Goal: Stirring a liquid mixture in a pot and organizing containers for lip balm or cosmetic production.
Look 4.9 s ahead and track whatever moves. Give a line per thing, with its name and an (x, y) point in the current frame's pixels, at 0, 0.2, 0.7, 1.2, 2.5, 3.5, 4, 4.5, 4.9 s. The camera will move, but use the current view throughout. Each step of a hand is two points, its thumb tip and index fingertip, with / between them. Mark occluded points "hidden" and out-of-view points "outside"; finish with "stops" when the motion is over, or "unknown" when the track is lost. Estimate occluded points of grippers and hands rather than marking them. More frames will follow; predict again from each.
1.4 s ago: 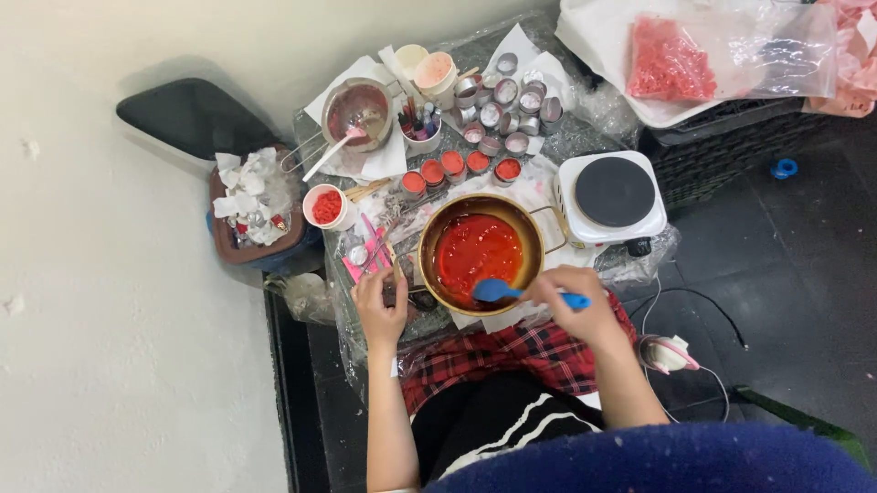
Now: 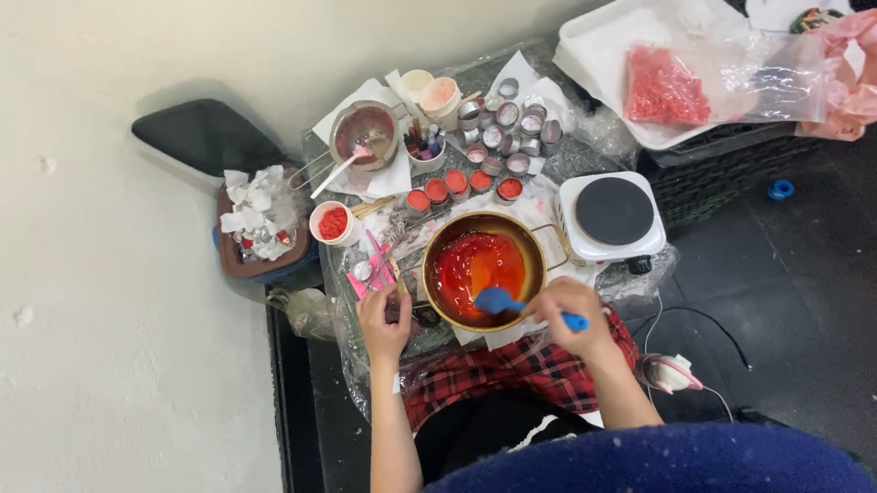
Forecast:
blue silicone spatula: (530, 310) (517, 284) (542, 263) (522, 220) (502, 288) (512, 298) (540, 287) (515, 296) (525, 303)
left hand: (407, 297)/(395, 288) (407, 296)/(396, 288) (409, 296)/(393, 281) (408, 294)/(398, 275) (410, 303)/(392, 282) (419, 309)/(400, 283) stops
right hand: (542, 299)/(531, 311) (514, 293)/(511, 290) (537, 258)/(539, 248) (517, 219)/(525, 214) (500, 300)/(500, 295) (509, 311)/(512, 303) (550, 273)/(544, 283) (513, 305)/(514, 298) (530, 294)/(526, 298)

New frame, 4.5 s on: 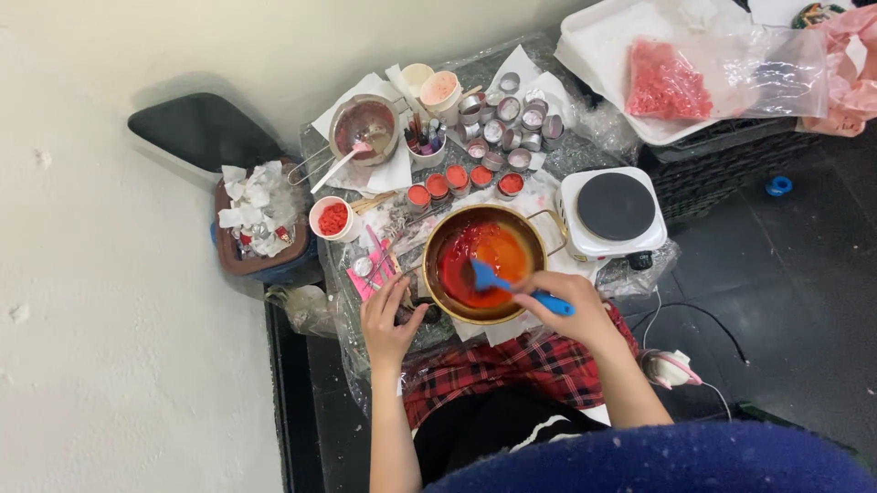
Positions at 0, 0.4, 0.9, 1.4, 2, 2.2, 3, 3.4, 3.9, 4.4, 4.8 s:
blue silicone spatula: (521, 290) (530, 298) (532, 281) (515, 288) (540, 291) (517, 294) (524, 297) stops
left hand: (426, 303)/(405, 279) (425, 304)/(405, 279) (427, 305)/(406, 280) (426, 306)/(405, 281) (428, 307)/(406, 282) (427, 307)/(405, 281) (426, 306)/(406, 281) (439, 212)/(424, 186) (447, 199)/(432, 182) (434, 182)/(430, 185) (429, 182)/(422, 180)
right hand: (518, 299)/(519, 292) (536, 288)/(531, 293) (541, 268)/(532, 276) (511, 299)/(515, 291) (553, 266)/(546, 286) (514, 289)/(526, 295) (530, 276)/(524, 290) (534, 282)/(529, 289) stops

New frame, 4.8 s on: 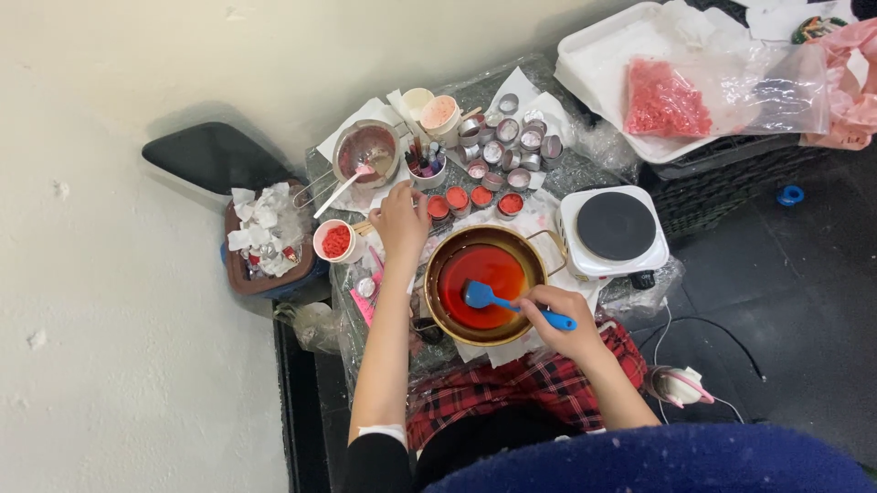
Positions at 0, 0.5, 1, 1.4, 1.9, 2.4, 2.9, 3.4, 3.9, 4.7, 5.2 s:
blue silicone spatula: (518, 308) (530, 314) (521, 302) (517, 310) (491, 293) (522, 297) (501, 307) (521, 292) (502, 316) (495, 299) (516, 289)
left hand: (423, 200)/(415, 198) (450, 280)/(445, 276) (405, 308)/(393, 295) (407, 305)/(396, 285) (406, 306)/(397, 284) (406, 308)/(396, 286) (409, 307)/(399, 286) (408, 307)/(398, 287) (409, 307)/(399, 287) (410, 306)/(401, 286) (418, 309)/(398, 286)
right hand: (522, 303)/(519, 305) (538, 301)/(533, 310) (527, 284)/(526, 300) (518, 298)/(517, 311) (491, 293)/(492, 293) (530, 276)/(525, 293) (502, 306)/(505, 305) (525, 275)/(519, 283) (499, 307)/(502, 308) (495, 307)/(496, 298) (515, 291)/(519, 290)

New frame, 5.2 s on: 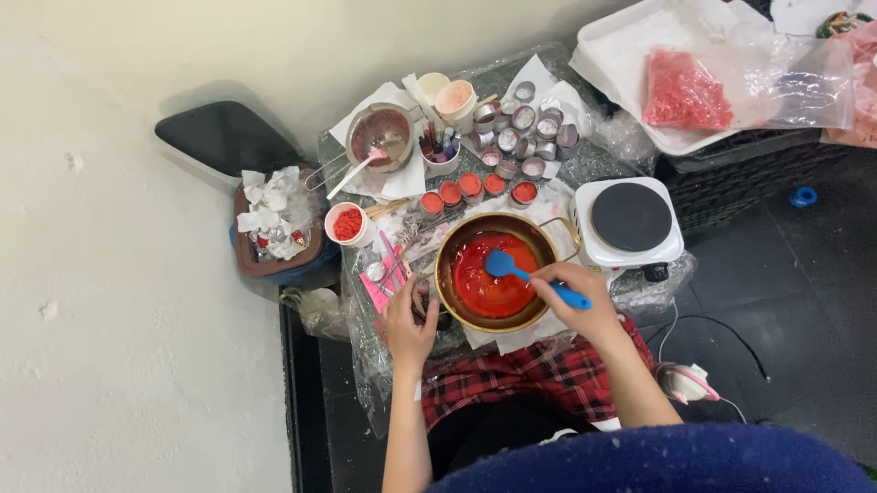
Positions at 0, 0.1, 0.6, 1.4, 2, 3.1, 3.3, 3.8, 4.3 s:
blue silicone spatula: (536, 281) (544, 281) (569, 270) (552, 238) (548, 228) (550, 222) (535, 218) (518, 264) (545, 245)
left hand: (434, 299)/(415, 275) (440, 301)/(415, 277) (454, 313)/(423, 288) (435, 312)/(427, 309) (432, 311)/(427, 309) (430, 310)/(427, 308) (430, 311)/(427, 307) (430, 310)/(427, 306) (443, 315)/(430, 303)
right hand: (534, 283)/(539, 282) (540, 286)/(549, 286) (567, 277)/(575, 268) (555, 245)/(555, 237) (555, 228)/(558, 223) (555, 220)/(557, 213) (540, 217)/(541, 211) (525, 277)/(523, 267) (551, 253)/(546, 246)

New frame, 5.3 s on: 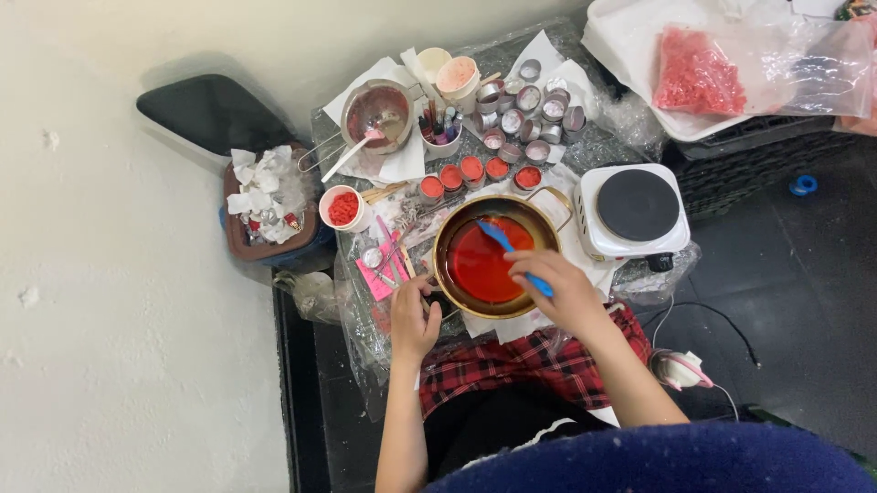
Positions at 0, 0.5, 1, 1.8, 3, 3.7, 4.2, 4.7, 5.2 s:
blue silicone spatula: (515, 256) (518, 266) (529, 290) (551, 279) (530, 270) (554, 276) (584, 264) (581, 260) (538, 278)
left hand: (436, 304)/(427, 281) (439, 303)/(426, 279) (442, 303)/(425, 280) (454, 312)/(426, 282) (451, 311)/(425, 296) (452, 311)/(426, 299) (453, 311)/(427, 299) stops
right hand: (517, 282)/(514, 269) (514, 282)/(519, 276) (537, 284)/(530, 296) (563, 260)/(550, 280) (525, 279)/(530, 283) (564, 267)/(562, 286) (621, 269)/(612, 263) (602, 275)/(601, 267) (545, 290)/(552, 289)

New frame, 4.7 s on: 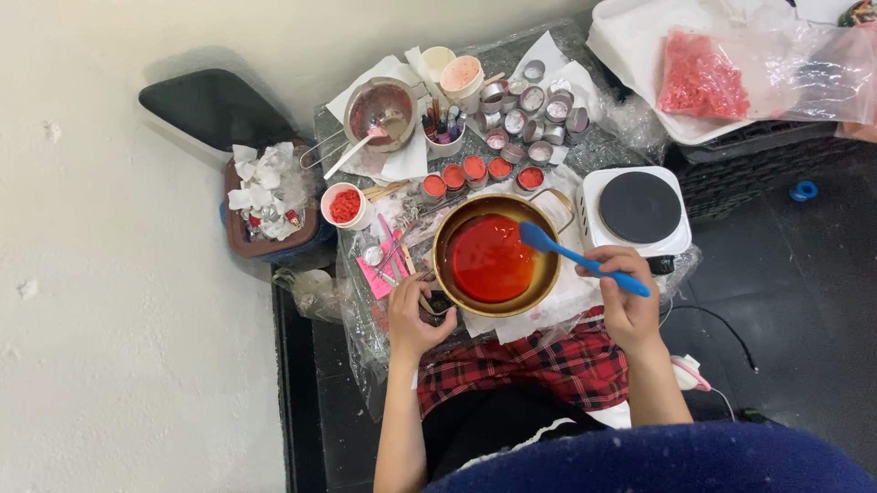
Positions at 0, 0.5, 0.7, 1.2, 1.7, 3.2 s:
blue silicone spatula: (582, 260) (539, 277) (548, 307) (521, 287) (536, 290) (536, 298)
right hand: (603, 275)/(602, 267) (546, 290)/(553, 289) (558, 307)/(558, 311) (522, 301)/(527, 297) (537, 287)/(544, 291) (541, 290)/(545, 302)

